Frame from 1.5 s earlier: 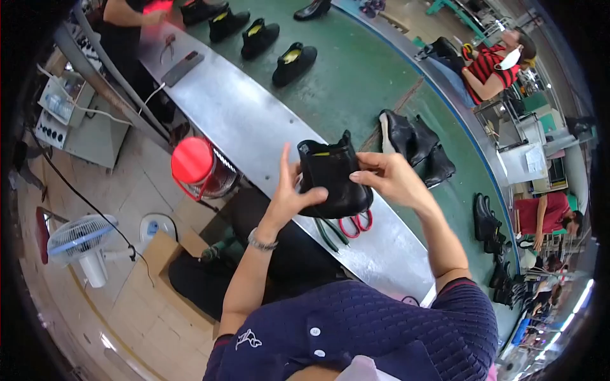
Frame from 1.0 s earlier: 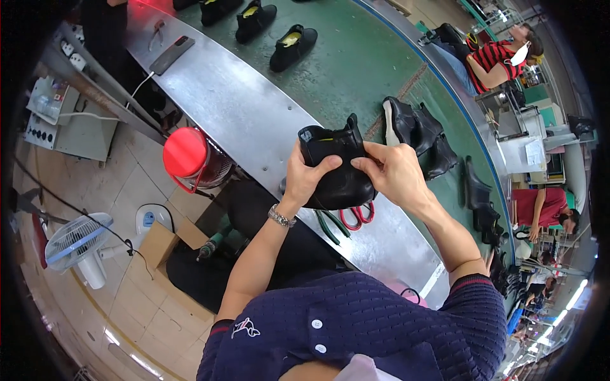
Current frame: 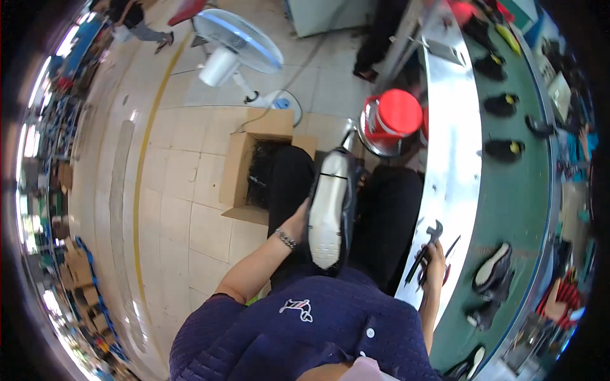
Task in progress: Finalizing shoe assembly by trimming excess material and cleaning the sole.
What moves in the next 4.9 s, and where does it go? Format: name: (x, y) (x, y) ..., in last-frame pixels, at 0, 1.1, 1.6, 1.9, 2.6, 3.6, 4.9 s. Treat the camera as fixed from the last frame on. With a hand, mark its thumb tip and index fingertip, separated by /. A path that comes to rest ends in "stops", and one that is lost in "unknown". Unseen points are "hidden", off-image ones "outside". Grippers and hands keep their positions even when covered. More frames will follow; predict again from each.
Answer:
black ankle boot with white insole: (332, 210) (342, 214) (340, 216) (343, 214) (314, 186) (320, 208) (338, 215)
green-handled lasting pliers: (426, 250) (368, 203) (366, 196) (368, 188) (343, 184) (350, 180) (371, 175)
left hand: (321, 196)/(340, 204) (350, 175)/(354, 157) (344, 174)/(348, 160) (351, 164)/(354, 158) (326, 147)/(330, 143) (328, 157)/(334, 153) (339, 173)/(343, 157)
right hand: (430, 246)/(432, 237) (367, 205)/(367, 187) (363, 211)/(370, 184) (371, 220)/(374, 186) (346, 205)/(351, 177) (343, 216)/(356, 174) (372, 204)/(379, 166)

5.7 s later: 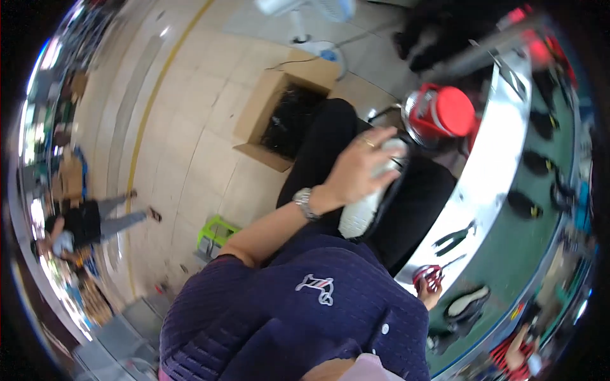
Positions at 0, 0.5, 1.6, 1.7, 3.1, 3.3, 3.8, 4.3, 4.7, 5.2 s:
black ankle boot with white insole: (372, 195) (375, 186) (408, 176) (400, 180) (436, 173) (427, 162) (433, 168) (439, 177) (427, 174) (430, 165)
green-handled lasting pliers: (455, 238) (455, 238) hidden hidden (461, 237) (462, 233) (453, 250) (461, 210) (456, 204) (492, 185)
red-handled scissors: (434, 273) (400, 235) hidden hidden (478, 200) stops
left hand: (392, 170)/(398, 148) (382, 154)/(379, 152) (411, 149)/(401, 145) (420, 142)/(407, 136) (443, 172)/(453, 158) (437, 158)/(443, 144) (456, 155)/(455, 147) (433, 184)/(442, 151) (416, 193)/(447, 165) (425, 188)/(446, 165)
right hand: (424, 280)/(433, 280) (420, 274)/(383, 245) (378, 124)/(377, 118) (380, 117)/(380, 110) (432, 220)/(456, 229) (440, 220)/(457, 226) (443, 238)/(450, 229) (444, 209)/(453, 183) (433, 211)/(454, 193) (469, 190)/(487, 171)

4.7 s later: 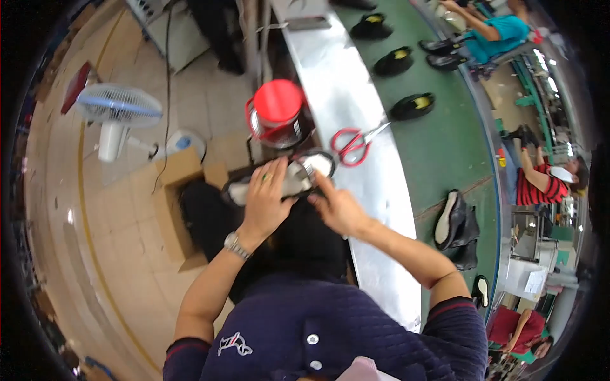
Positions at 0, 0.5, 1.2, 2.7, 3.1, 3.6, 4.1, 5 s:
black ankle boot with white insole: (281, 179) (279, 170) (280, 170) (276, 165) (270, 164) (267, 161) (273, 172) (239, 206)
green-handled lasting pliers: (311, 181) (325, 133) (327, 149) (278, 157) (271, 156) (264, 154) (274, 139) hidden
left hand: (292, 198)/(285, 158) (295, 187)/(288, 158) (299, 183)/(285, 154) (268, 183)/(264, 158) (271, 184)/(262, 164) (256, 184)/(240, 162) (263, 164)/(253, 155) (225, 204)/(225, 201)
right hand: (312, 198)/(315, 169) (320, 155)/(322, 125) (324, 156)/(321, 131) (294, 174)/(280, 142) (286, 173)/(269, 136) (278, 172)/(262, 141) (272, 158)/(269, 117) (271, 207)/(268, 178)

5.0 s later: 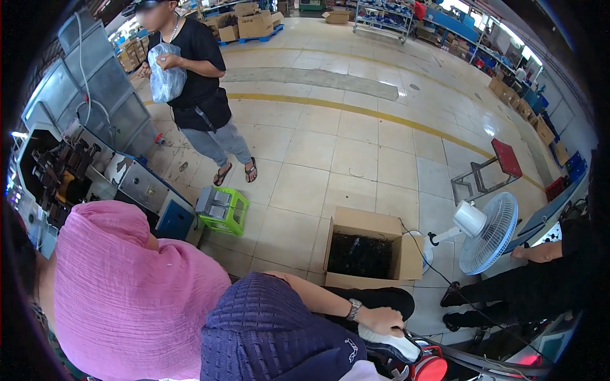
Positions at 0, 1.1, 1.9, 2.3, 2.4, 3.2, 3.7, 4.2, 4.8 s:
black ankle boot with white insole: (389, 345) (383, 358) (376, 358) (369, 359) (368, 359) (367, 357) (378, 354) stops
green-handled lasting pliers: hidden (390, 361) (373, 365) (422, 372) (409, 362) (395, 366) (389, 356) (366, 373) (363, 373)
left hand: (399, 339)/(395, 331) (381, 352)/(371, 349) (391, 347)/(391, 346) (384, 357)/(392, 348) (384, 358)/(393, 348) (374, 360)/(390, 347) (372, 358)/(392, 342) (379, 336)/(383, 343) (378, 350)/(386, 343)
right hand: (386, 378)/(399, 373) (376, 377)/(396, 361) (360, 376)/(384, 359) (400, 377)/(433, 361) (400, 370)/(425, 355) (381, 373)/(409, 360) (374, 371)/(399, 355) outside/(375, 361) outside/(374, 359)

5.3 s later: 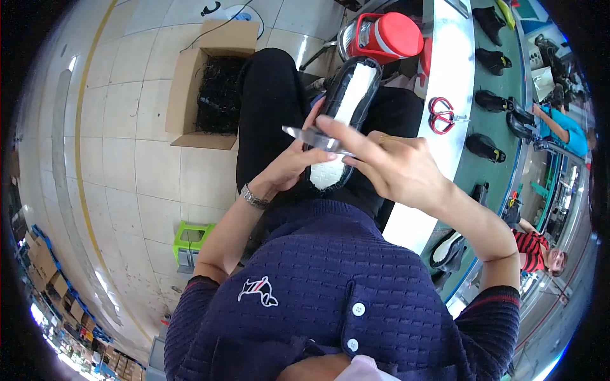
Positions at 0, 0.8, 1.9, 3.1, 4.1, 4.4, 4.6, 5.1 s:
black ankle boot with white insole: (345, 122) (337, 128) (349, 133) (443, 163) (420, 120) (462, 187) (480, 205) (468, 205)
green-handled lasting pliers: (334, 146) (304, 202) (430, 151) (470, 216) (412, 211) stops
black ankle boot with yellow last: (485, 148) (485, 148) (485, 148) (485, 148) (485, 148) (485, 148) (485, 148) (481, 168)
left hand: (335, 157)/(320, 109) (335, 184)/(335, 170) (373, 150)/(348, 100) (444, 200)/(496, 168) (426, 132)/(422, 118) (458, 180)/(458, 132) (435, 159)/(437, 130) (419, 157)/(423, 134)
right hand: (354, 159)/(325, 122) (352, 197)/(300, 183) (417, 151)/(426, 125) (471, 214)/(460, 227) (442, 209)/(476, 172) (472, 226)/(488, 221) (482, 221)/(490, 228) (477, 165)/(478, 169)

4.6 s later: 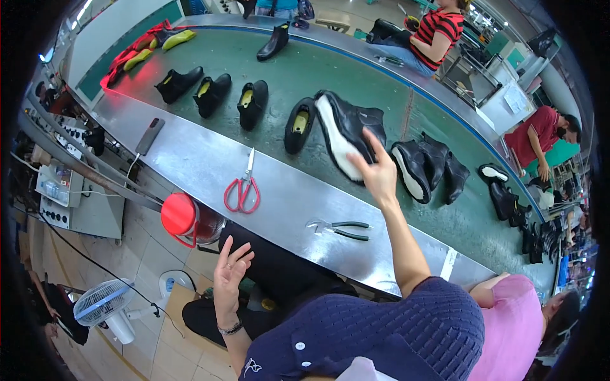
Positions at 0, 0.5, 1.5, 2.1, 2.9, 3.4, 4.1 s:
green-handled lasting pliers: (338, 229) (338, 229) (338, 229) (338, 229) (224, 283) (209, 281) (183, 291)
black ankle boot with yellow last: (299, 125) (310, 125) (251, 264) (226, 321) (226, 308) stops
left hand: (246, 261)/(233, 235) (247, 270)/(237, 249) (269, 297)/(229, 262) (212, 318)/(214, 310) (196, 297)/(189, 291) (207, 306)/(195, 292) (197, 305)/(186, 300)
right hand: (352, 155)/(369, 132) (303, 136)/(310, 131) (273, 209)/(270, 192) (325, 227)/(330, 225) (216, 297)/(204, 276) (214, 292)/(187, 279) (196, 297)/(162, 290)

